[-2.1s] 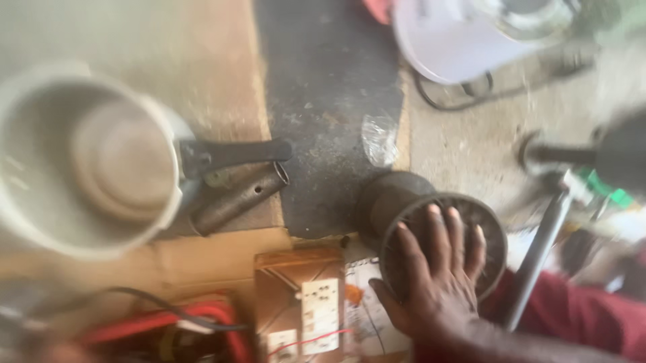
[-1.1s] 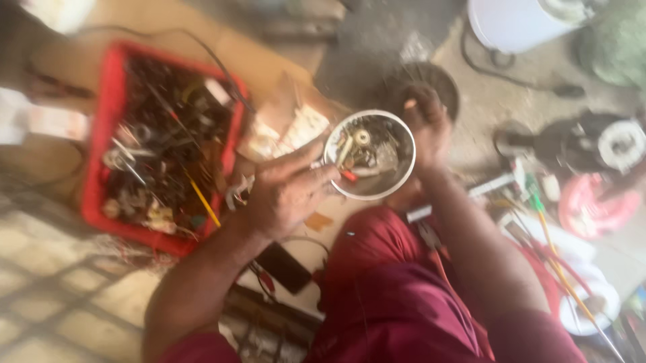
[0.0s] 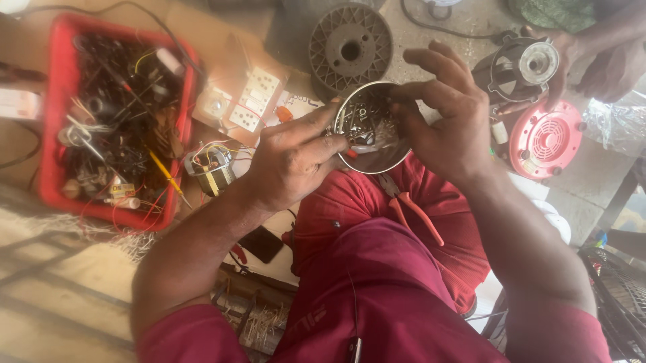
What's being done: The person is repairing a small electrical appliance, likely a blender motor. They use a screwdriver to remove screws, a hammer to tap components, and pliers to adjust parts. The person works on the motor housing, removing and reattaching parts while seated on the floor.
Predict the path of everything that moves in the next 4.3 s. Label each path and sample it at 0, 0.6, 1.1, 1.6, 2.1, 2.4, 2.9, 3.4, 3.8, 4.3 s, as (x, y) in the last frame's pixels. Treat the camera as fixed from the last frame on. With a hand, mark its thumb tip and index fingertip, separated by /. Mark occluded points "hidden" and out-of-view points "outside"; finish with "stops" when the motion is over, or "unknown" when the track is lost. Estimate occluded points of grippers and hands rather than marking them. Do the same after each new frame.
small steel cup of screws: (373, 127) (380, 129) (384, 127) (385, 126) (388, 128) (345, 131) (98, 149) (131, 204) (111, 184) (111, 184)
metal-handled hammer: (450, 146) (450, 146) (450, 146) (450, 146) (450, 146) (450, 146) (450, 146) (450, 146) (450, 146) (400, 159)
thin metal pin: hidden hidden hidden hidden hidden (388, 108) (398, 116) (406, 123) (354, 161) (365, 106)
left hand: (336, 149)/(343, 139) (343, 147)/(346, 138) (344, 147)/(350, 137) (344, 148)/(349, 136) (353, 148)/(359, 139) (329, 152)/(322, 145) (100, 173)/(98, 169) (99, 212)/(83, 227) (323, 168)/(324, 160) (375, 121)/(375, 114)
right hand: (403, 111)/(398, 95) (414, 140)/(399, 120) (409, 135)/(409, 117) (400, 115)/(397, 108) (379, 119)/(378, 104) (409, 101)/(403, 87) (400, 139)/(408, 123) (410, 139)/(416, 119) (362, 172)/(360, 163) (430, 146)/(427, 150)

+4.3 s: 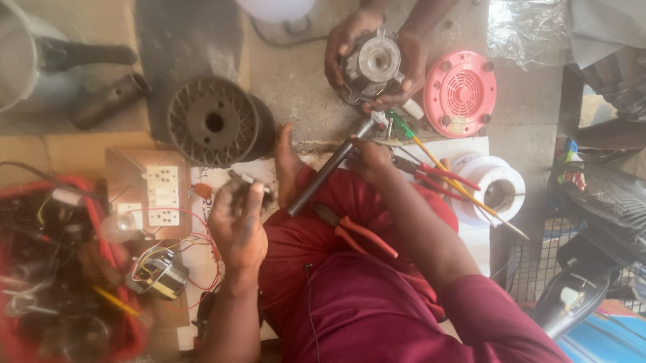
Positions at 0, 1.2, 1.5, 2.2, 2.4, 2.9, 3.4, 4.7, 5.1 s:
metal-handled hammer: (335, 161) (445, 171) (466, 117) (445, 68) (443, 81) (430, 70) (455, 52) (449, 83) (434, 68)
left hand: (256, 186)/(253, 177) (378, 55)/(383, 52) (378, 54)/(380, 52) (375, 60)/(384, 47) (369, 63)/(384, 46) (370, 60)/(379, 51) (373, 62)/(376, 55) (379, 67)/(378, 59) (375, 68)/(377, 64)
right hand: (355, 137)/(354, 141) (438, 173)/(426, 162) (461, 147)/(461, 112) (437, 105)/(441, 58) (435, 108)/(437, 61) (437, 101)/(440, 49) (437, 85)/(446, 36) (436, 118)/(435, 79) (429, 102)/(426, 50)

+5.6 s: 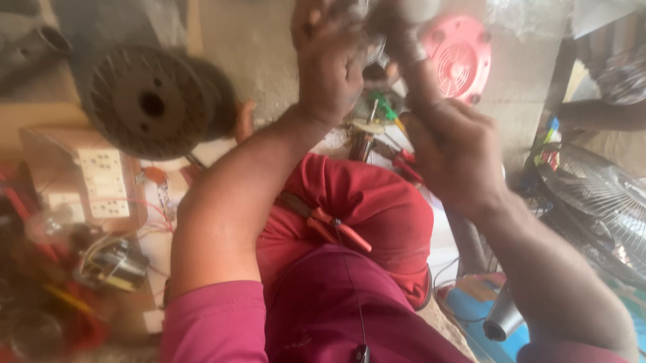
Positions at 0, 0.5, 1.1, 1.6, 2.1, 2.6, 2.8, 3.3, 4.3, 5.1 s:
metal-handled hammer: (426, 96) (437, 89) (435, 100) (430, 106) (417, 115) (434, 163) (461, 212) (448, 213) (429, 123) (402, 196)
metal blender jar housing: (369, 45) (369, 45) (369, 45) (369, 45) (369, 45) (369, 45) (369, 45) (369, 45) (369, 45) (377, 31)
left hand: (359, 45)/(368, 39) (357, 48)/(367, 42) (363, 45)/(369, 39) (356, 45)/(369, 40) (354, 41)/(367, 37) (350, 44)/(359, 35) (362, 37)/(365, 26) (367, 33)/(366, 13) (353, 41)/outside (360, 50)/(368, 26)
right hand: (426, 100)/(443, 40) (414, 111)/(418, 73) (414, 114)/(419, 55) (407, 123)/(407, 85) (405, 121)/(411, 76) (410, 157)/(421, 110) (403, 199)/(408, 159) (388, 212)/(392, 175) (405, 127)/(425, 77) (357, 172)/(345, 156)

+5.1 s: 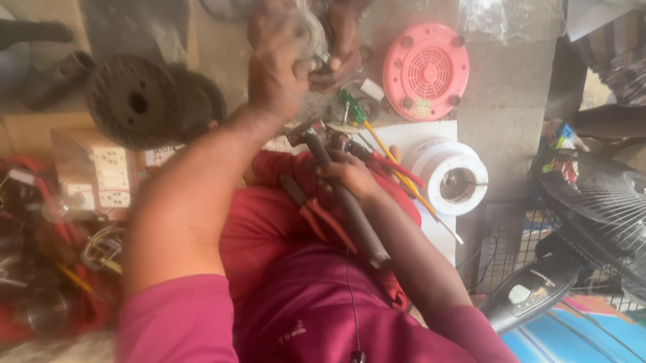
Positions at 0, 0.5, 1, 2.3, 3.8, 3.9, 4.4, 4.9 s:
metal-handled hammer: (341, 190) (304, 178) (285, 215) stops
metal blender jar housing: (305, 40) (298, 48) (289, 56) (229, 141) (226, 271) (198, 284) (247, 138) (278, 127)
red-handled pliers: (313, 210) (313, 210) (313, 210) (408, 231) hidden (365, 204) (407, 152) (382, 155)
right hand: (321, 174)/(313, 160) (302, 166)/(303, 153) (332, 208)/(347, 211) (395, 253)/(391, 240) (362, 219)/(346, 208) (360, 218)/(349, 209) (422, 160)/(406, 164) (411, 193)/(390, 175)

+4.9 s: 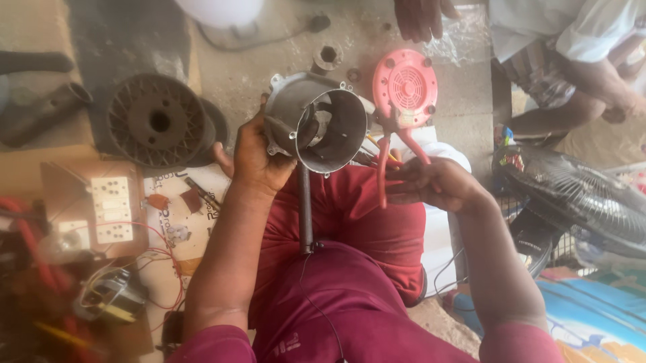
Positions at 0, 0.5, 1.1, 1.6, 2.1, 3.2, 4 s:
metal blender jar housing: (315, 121) (305, 136) (300, 138) (336, 107) (356, 111) (413, 178) (373, 23)
red-handled pliers: (394, 151) (406, 136) (428, 107) (429, 135) (429, 140) (394, 238) (394, 238)
left hand: (263, 101)/(291, 97) (276, 118)/(299, 109) (283, 111)/(304, 103) (328, 92)/(349, 87) (337, 86)/(357, 84) (381, 144)/(403, 145) (378, 41)/outside
right hand: (422, 181)/(400, 171) (411, 184)/(403, 169) (434, 156)/(431, 146) (440, 174)/(432, 168) (447, 181)/(447, 183) (417, 154)/(413, 147) (415, 161)/(406, 149)

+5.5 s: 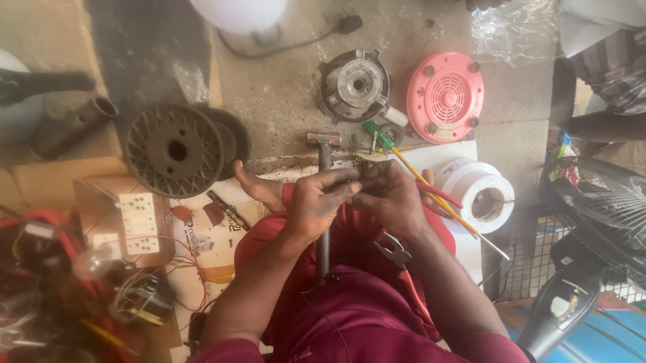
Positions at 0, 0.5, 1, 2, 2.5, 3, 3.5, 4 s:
metal-handled hammer: (324, 207) (319, 212) (351, 211) (447, 177) (406, 164) (411, 162) (417, 162) (418, 171)
left hand: (356, 187)/(356, 172) (323, 99)/(324, 86) (344, 79)/(343, 65) (348, 81)/(353, 71) (336, 91)/(345, 77) (341, 90)/(350, 82) (336, 90)/(341, 88) (334, 90)/(333, 98)
right hand: (355, 196)/(366, 174) (316, 169)/(338, 156) (341, 166)/(338, 161) (444, 147)/(446, 109) (383, 144)/(380, 116) (363, 155)/(379, 102) (363, 153)/(385, 101) (365, 151)/(384, 98)

